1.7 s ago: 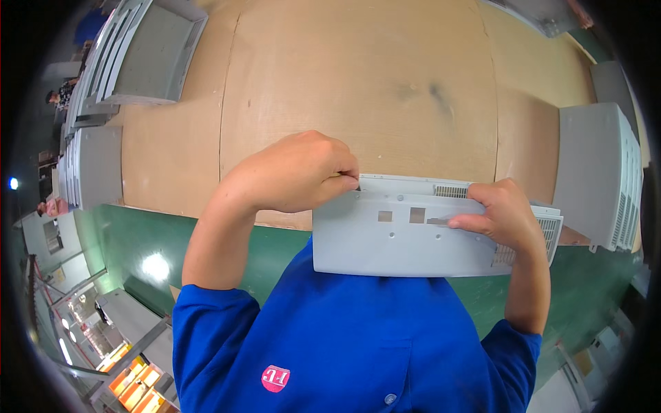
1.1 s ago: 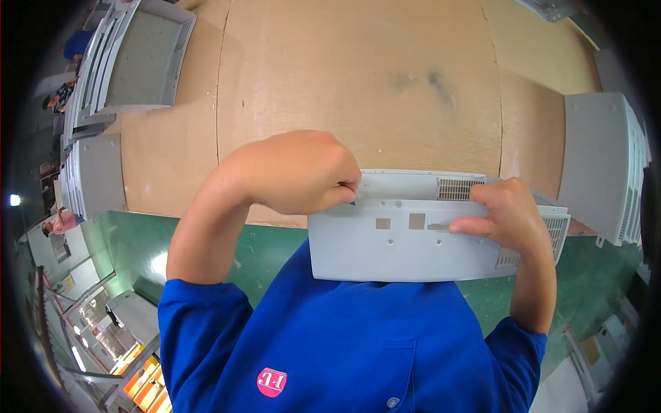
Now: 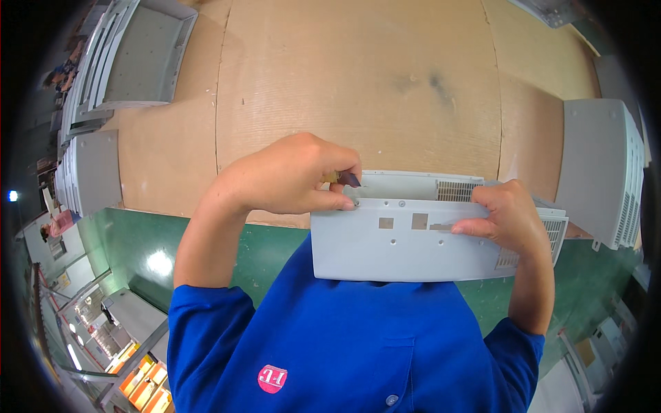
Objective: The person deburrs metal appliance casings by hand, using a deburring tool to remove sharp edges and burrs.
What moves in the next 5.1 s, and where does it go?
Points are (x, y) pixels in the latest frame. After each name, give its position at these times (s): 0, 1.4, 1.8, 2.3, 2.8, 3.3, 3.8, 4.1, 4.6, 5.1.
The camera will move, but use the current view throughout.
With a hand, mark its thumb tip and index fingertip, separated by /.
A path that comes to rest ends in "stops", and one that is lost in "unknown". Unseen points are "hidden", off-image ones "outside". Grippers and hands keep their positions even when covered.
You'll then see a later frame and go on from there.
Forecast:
gray vented metal casing: (429, 232) (431, 233) (431, 232) (430, 232) (430, 234) (429, 228) (419, 221) stops
deburring blade with yellow handle: (346, 179) (351, 198) (347, 203) (348, 203) (339, 202) (307, 185) (292, 178) (287, 175) (280, 170) (301, 177)
left hand: (343, 204)/(345, 185) (341, 193)/(352, 192) (333, 200)/(356, 206) (337, 195)/(356, 203) (328, 196)/(349, 205) (277, 163)/(288, 160) (288, 173)/(290, 169) (291, 180)/(291, 172) (290, 173)/(290, 170) (308, 178)/(306, 173)
right hand: (455, 231)/(489, 216) (451, 230)/(486, 216) (452, 229)/(484, 215) (453, 230)/(484, 214) (453, 230)/(485, 216) (455, 232)/(486, 212) (467, 225)/(499, 209) (471, 224)/(507, 207) (471, 223)/(512, 201) (477, 224)/(514, 202)

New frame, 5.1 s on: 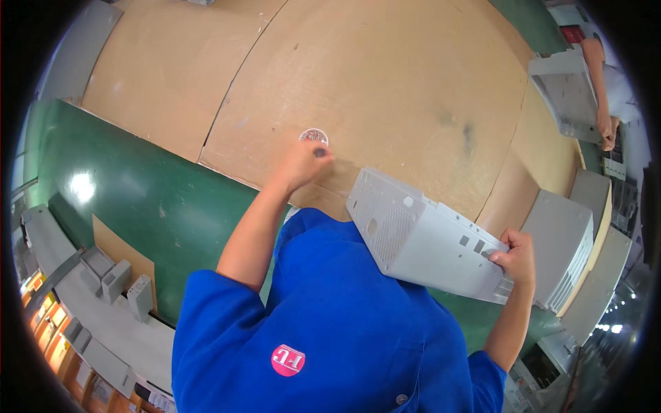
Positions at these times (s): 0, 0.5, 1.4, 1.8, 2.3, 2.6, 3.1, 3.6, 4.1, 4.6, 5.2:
gray vented metal casing: (434, 237) (432, 237) (430, 246) (471, 197) (443, 182) (445, 184) (433, 185) (469, 211) (454, 227) stops
deburring blade with yellow handle: (319, 153) (344, 195) (311, 137) (305, 128) (303, 176) (317, 200) (328, 200) (417, 227) (419, 246) (421, 264) (415, 270)
left hand: (328, 157)/(325, 150) (350, 199)/(348, 195) (315, 145)/(309, 141) (312, 137)/(306, 132) (318, 161)/(320, 158) (329, 174)/(334, 171) (330, 167)/(336, 170) (418, 235)/(418, 230) (425, 248)/(425, 240) (421, 276)/(421, 263) (426, 253)/(429, 257)
right hand: (488, 258)/(507, 251) (490, 257)/(509, 252) (478, 290)/(488, 272) (479, 273)/(491, 269) (414, 244)/(422, 246) (475, 183)/(469, 173) (486, 149)/(477, 141) (501, 254)/(499, 232) (474, 279)/(481, 251) (481, 274)/(480, 246) (475, 278)/(477, 252)

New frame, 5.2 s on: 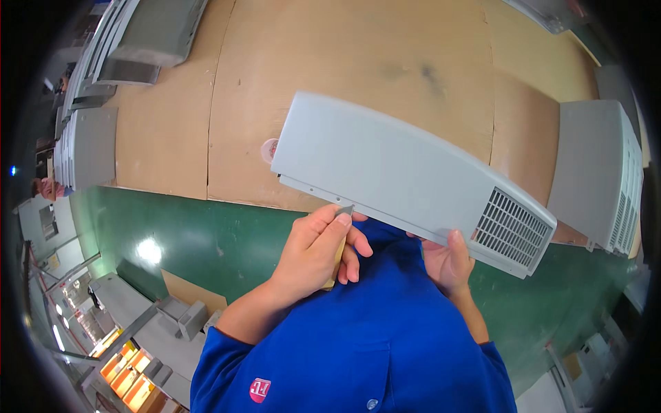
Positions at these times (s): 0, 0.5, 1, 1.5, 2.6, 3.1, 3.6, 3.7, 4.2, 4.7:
gray vented metal casing: (411, 178) (408, 176) (408, 176) (408, 176) (406, 174) (397, 174) (390, 177) stops
deburring blade with yellow handle: (340, 237) (344, 216) (343, 213) (341, 211) (337, 216) (314, 227) (352, 233) (352, 237) (364, 244) (365, 242)
left hand: (343, 215)/(362, 220) (347, 213)/(364, 220) (346, 215)/(362, 224) (346, 213)/(362, 222) (377, 207)/(371, 212) (329, 209)/(342, 219) (346, 228)/(361, 226) (346, 225)/(362, 221) (352, 219)/(364, 211) (353, 216)/(366, 208)
right hand: (453, 233)/(450, 198) (452, 232)/(448, 199) (452, 232)/(446, 198) (451, 232)/(445, 201) (461, 238)/(439, 203) (414, 196)/(390, 125) (419, 175)/(387, 126) (421, 174)/(389, 126) (418, 176)/(385, 129) (424, 172)/(388, 123)

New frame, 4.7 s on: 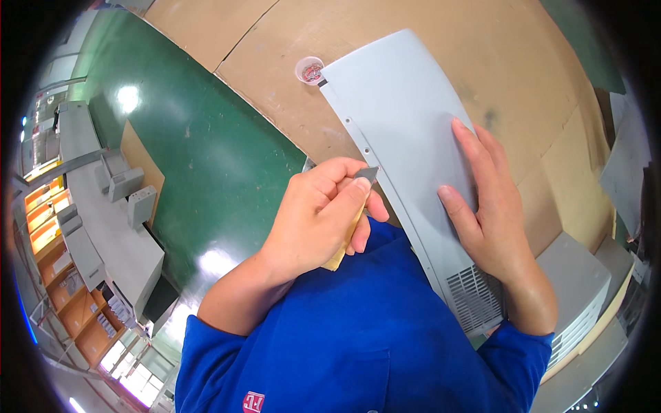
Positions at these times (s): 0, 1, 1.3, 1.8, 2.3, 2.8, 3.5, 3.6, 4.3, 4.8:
deburring blade with yellow handle: (353, 212) (361, 187) (367, 175) (321, 96) (302, 66) (266, 122) (329, 140) (331, 138) (333, 132) hidden
left hand: (363, 178)/(376, 180) (362, 175)/(374, 178) (362, 173)/(374, 177) (321, 129)/(325, 167) (309, 73)/(299, 75) (283, 87)/(301, 98) (327, 139)/(346, 156) (328, 136)/(346, 156) (331, 132)/(345, 154) (337, 124)/(344, 156)

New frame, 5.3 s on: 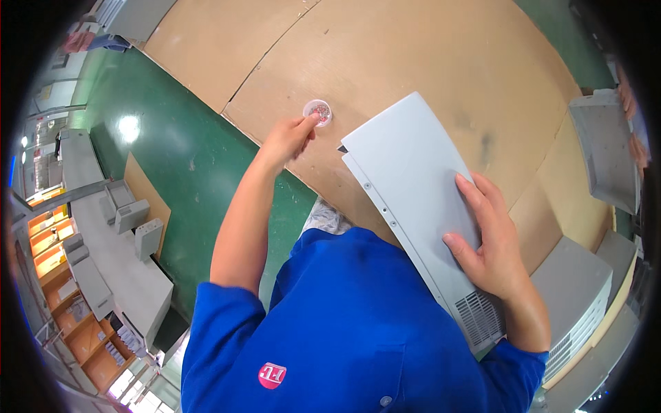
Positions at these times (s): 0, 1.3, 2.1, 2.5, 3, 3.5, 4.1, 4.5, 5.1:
gray vented metal casing: (429, 206) (426, 190) outside outside outside outside stops
gray vented metal casing: (573, 281) (573, 281) (573, 281) (573, 281) (573, 281) (573, 281) (573, 281) (573, 281) (564, 300)
deburring blade with yellow handle: hidden hidden (253, 144) (212, 138) (211, 120) (201, 115) (234, 96) (283, 106) (404, 210)
left hand: (315, 115)/(309, 139) (354, 134)/(351, 119) (260, 139)/(263, 144) (220, 134)/(222, 140) (217, 115)/(219, 121) (208, 109)/(209, 114) (243, 99)/(240, 106) (298, 113)/(298, 117) (415, 214)/(411, 218)
right hand: (451, 237)/(461, 178) (475, 279)/(485, 254) outside outside outside outside (433, 98)/(418, 101) (543, 354)/(541, 351) (576, 302)/(574, 312)

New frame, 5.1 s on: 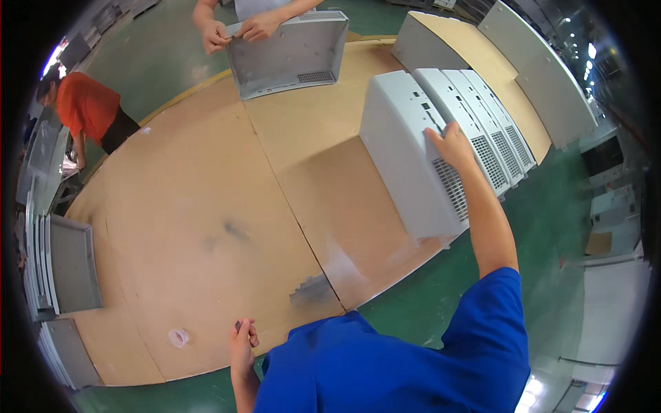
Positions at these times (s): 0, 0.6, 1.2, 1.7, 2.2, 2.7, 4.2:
gray vented metal casing: (415, 155) (340, 232) (236, 359) (221, 357) (218, 352) (222, 348) (237, 345)
deburring blade with yellow handle: (240, 328) (232, 376) (169, 356) hidden hidden hidden hidden
left hand: (246, 321)/(251, 323) (220, 365)/(223, 361) (176, 353)/(178, 350) (230, 297)/(229, 292) (233, 293)/(235, 291) (208, 294)/(209, 291) (181, 344)/(184, 344)
right hand: (427, 131)/(447, 130) (353, 195)/(376, 209) (227, 349)/(256, 339) (230, 345)/(248, 335) (240, 334)/(258, 325) (244, 326)/(256, 318) (217, 335)/(237, 323)

